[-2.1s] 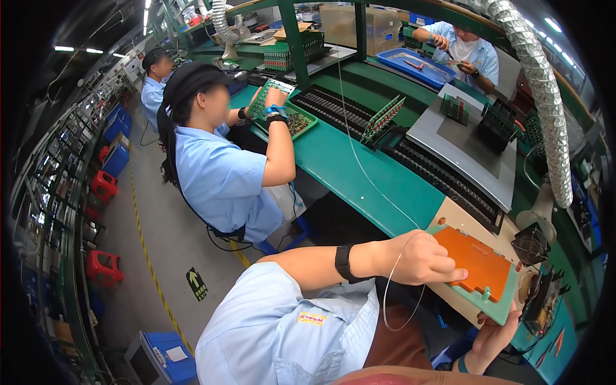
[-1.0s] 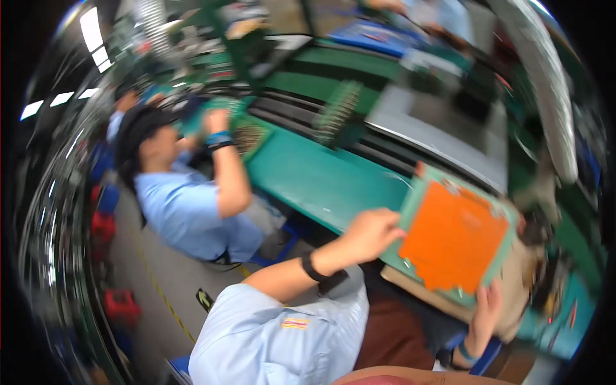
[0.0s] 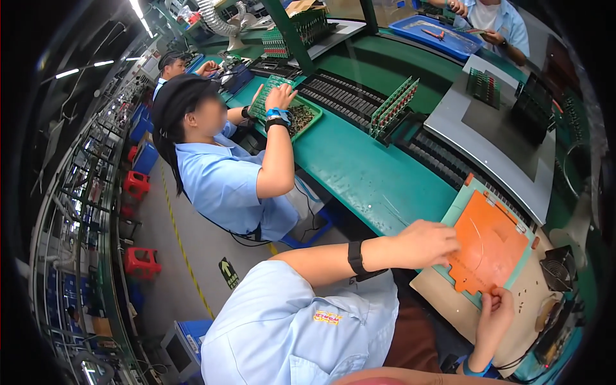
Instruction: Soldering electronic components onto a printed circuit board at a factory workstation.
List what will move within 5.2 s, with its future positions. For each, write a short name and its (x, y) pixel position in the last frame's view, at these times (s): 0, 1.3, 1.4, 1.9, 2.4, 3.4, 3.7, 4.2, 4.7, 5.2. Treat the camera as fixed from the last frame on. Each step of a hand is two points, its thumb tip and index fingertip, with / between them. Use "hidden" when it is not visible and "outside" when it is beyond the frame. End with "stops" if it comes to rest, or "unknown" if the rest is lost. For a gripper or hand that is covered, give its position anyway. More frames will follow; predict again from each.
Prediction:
green soldering jig with orange hinged lid: (486, 244) (483, 242) (487, 246) (494, 250) (499, 245) (489, 248) stops
green circuit board panel: hidden hidden (482, 260) (485, 245) (490, 243) (490, 289) (494, 233) (499, 110) (470, 81) (486, 88)
thin silver solder wire: (478, 245) (418, 163) (411, 154) (449, 138) (435, 137) (440, 172) (441, 181) hidden hidden hidden
left hand: (446, 261)/(455, 246) (437, 241)/(448, 231) (450, 222)/(462, 211) (491, 182)/(500, 178) (487, 181)/(497, 176) (439, 282)/(451, 271) (468, 249)/(467, 242) (490, 99)/(479, 97) (461, 61)/(455, 62) (474, 79)/(465, 77)
right hand: (490, 299)/(496, 292) (498, 301)/(515, 287) (512, 299)/(532, 282) (471, 270)/(479, 247) (488, 265)/(494, 246) (491, 321)/(499, 306) (501, 301)/(513, 278) (484, 307)/(495, 289) (481, 314)/(488, 298) (483, 313)/(490, 298)

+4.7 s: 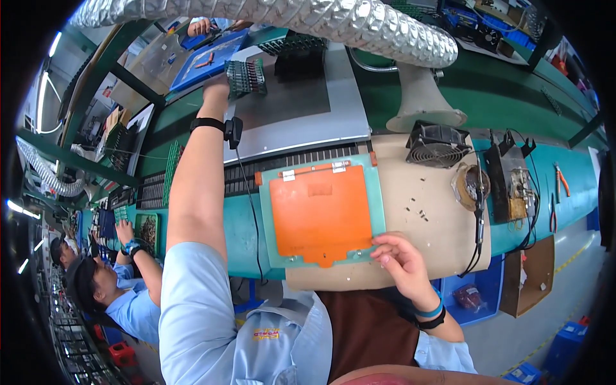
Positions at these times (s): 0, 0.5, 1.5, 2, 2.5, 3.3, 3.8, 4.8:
green circuit board panel: (246, 77) (263, 68) (256, 74) stops
green circuit board panel: hidden hidden (177, 172) (177, 169) (161, 163) (309, 253) (368, 229) (405, 213)
thin silver solder wire: hidden hidden (123, 156) (125, 145) (118, 158) (229, 309) (244, 300) (288, 285)
left hand: (224, 72)/(223, 76) (245, 74)/(240, 78) (169, 180)/(164, 182) (165, 179)/(163, 179) (150, 176)/(150, 177) (289, 271)/(293, 278) (323, 270)/(325, 270) (321, 263)/(324, 254)
right hand: (382, 257)/(375, 240) (384, 254)/(379, 237) (389, 248)/(384, 232) (391, 247)/(386, 232) (390, 248)/(384, 233) (411, 255)/(388, 258) (427, 256)/(415, 259) (445, 252)/(435, 254)

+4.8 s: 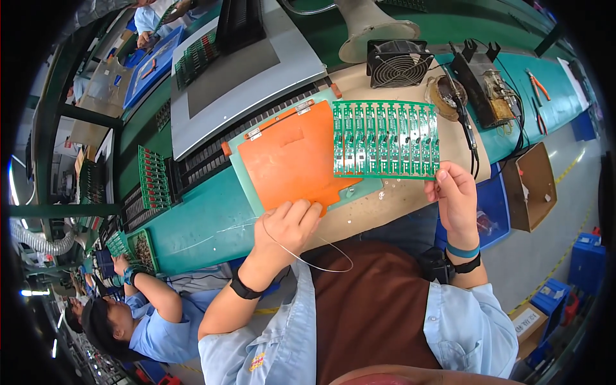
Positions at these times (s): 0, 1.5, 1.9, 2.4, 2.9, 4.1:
green soldering jig with orange hinged lid: (296, 162) (276, 152) (276, 150) (277, 152) (284, 151) (279, 154)
green circuit board panel: (386, 140) (314, 158) (315, 157) (315, 158) (312, 158) (299, 162)
thin silver solder wire: (289, 252) (131, 148) (134, 148) (135, 150) (138, 149) (149, 124)
left hand: (315, 218)/(315, 208) (195, 108)/(193, 90) (196, 106)/(192, 88) (196, 108)/(193, 91) (199, 106)/(196, 90) (198, 112)/(195, 97)
right hand: (440, 168)/(431, 173) (360, 168)/(355, 175) (360, 164)/(357, 172) (358, 163)/(359, 171) (358, 163)/(367, 169) (318, 177)/(280, 150)

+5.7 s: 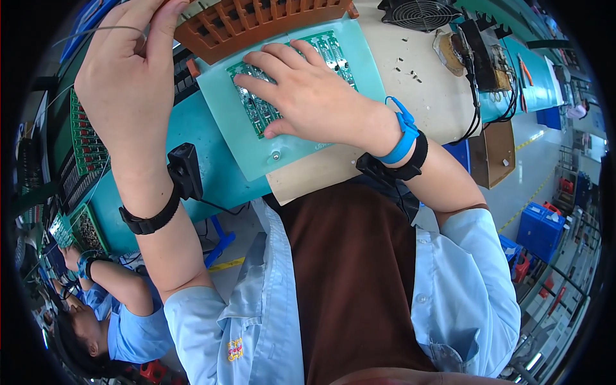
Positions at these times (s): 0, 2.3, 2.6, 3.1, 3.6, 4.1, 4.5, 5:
green soldering jig with orange hinged lid: (284, 72) (291, 66) (288, 66) (286, 72) (280, 76) (277, 81) (272, 88) (272, 88)
thin silver solder wire: (101, 29) (101, 78) (101, 78) (99, 78) (105, 67) (114, 40) (61, 119) (62, 119)
left hand: (179, 1)/outside (163, 17)/outside (180, 7)/outside (176, 15)/outside (180, 14)/outside (183, 13)/outside stops
right hand: (273, 124)/(241, 78) (330, 71)/(328, 68) (323, 74)/(321, 71) (311, 80)/(308, 78) (297, 82)/(296, 80) (286, 84)/(285, 81) (276, 89)/(274, 85) (265, 95)/(265, 90)

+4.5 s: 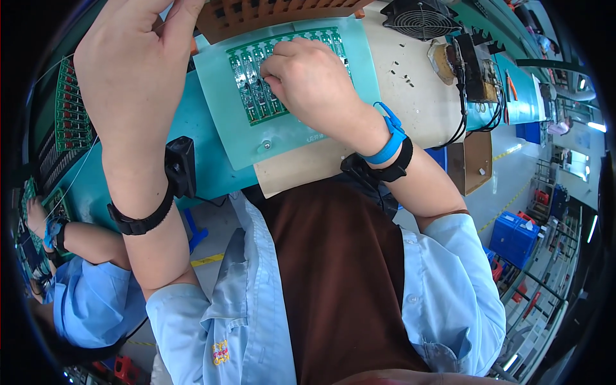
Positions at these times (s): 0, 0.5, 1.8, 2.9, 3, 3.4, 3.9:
green soldering jig with orange hinged lid: (284, 67) (284, 68) (311, 77) (291, 78) (292, 76) (300, 75) (318, 75)
thin silver solder wire: hidden (54, 69) (237, 219) (208, 131) (210, 124) (207, 185) (207, 254)
left hand: outside outside (236, 125)/(267, 97) (240, 145)/(258, 124) (239, 144)/(257, 122) (236, 141)/(258, 118) (218, 121)/(235, 96)
right hand: (273, 77)/(272, 72) (261, 82)/(262, 77) (391, 79)/(386, 67) (356, 100)/(361, 80) (356, 99)/(361, 79) (372, 84)/(364, 67) (400, 70)/(386, 51)

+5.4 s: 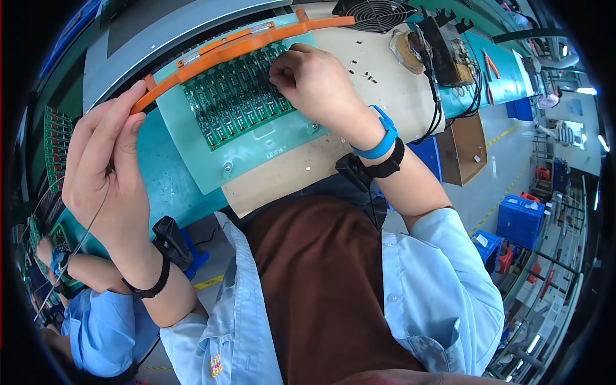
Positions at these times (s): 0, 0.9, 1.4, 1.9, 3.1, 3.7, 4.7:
thin silver solder wire: (91, 221) (95, 223) (96, 225) (94, 225) hidden (103, 237) (106, 233)
right hand: (279, 76)/(278, 74) (269, 82)/(267, 79) (291, 70)/(286, 64) (279, 81)/(272, 77) (276, 86)/(271, 80) stops

